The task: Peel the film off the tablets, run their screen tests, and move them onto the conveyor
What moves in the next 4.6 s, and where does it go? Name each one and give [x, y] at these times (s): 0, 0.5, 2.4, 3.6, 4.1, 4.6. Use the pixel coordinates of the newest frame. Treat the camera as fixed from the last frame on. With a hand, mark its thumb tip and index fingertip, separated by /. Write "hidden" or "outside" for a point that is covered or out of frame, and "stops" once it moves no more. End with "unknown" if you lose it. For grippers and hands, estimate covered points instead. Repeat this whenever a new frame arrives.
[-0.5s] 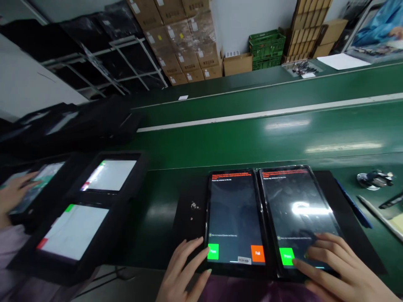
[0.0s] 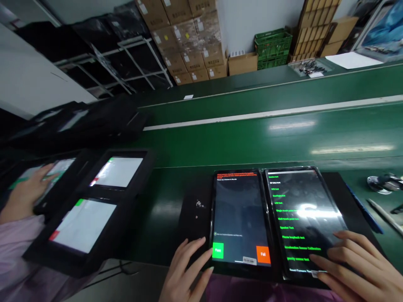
black tray with two tablets: [269, 221] [269, 221] [269, 221] [269, 221] [265, 172] [261, 138]
left hand: [200, 265]/[213, 248] [226, 185]/[227, 174] [247, 187]/[249, 175] [200, 190]/[202, 177] unknown
right hand: [326, 274]/[305, 264] [274, 178]/[270, 174] unknown

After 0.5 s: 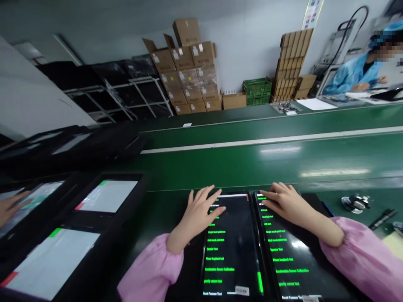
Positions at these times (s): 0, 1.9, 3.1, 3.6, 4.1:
black tray with two tablets: [259, 245] [259, 245] [259, 245] [254, 195] [250, 163]
left hand: [220, 208]/[220, 196] [238, 209]/[240, 197] [194, 213]/[197, 199] unknown

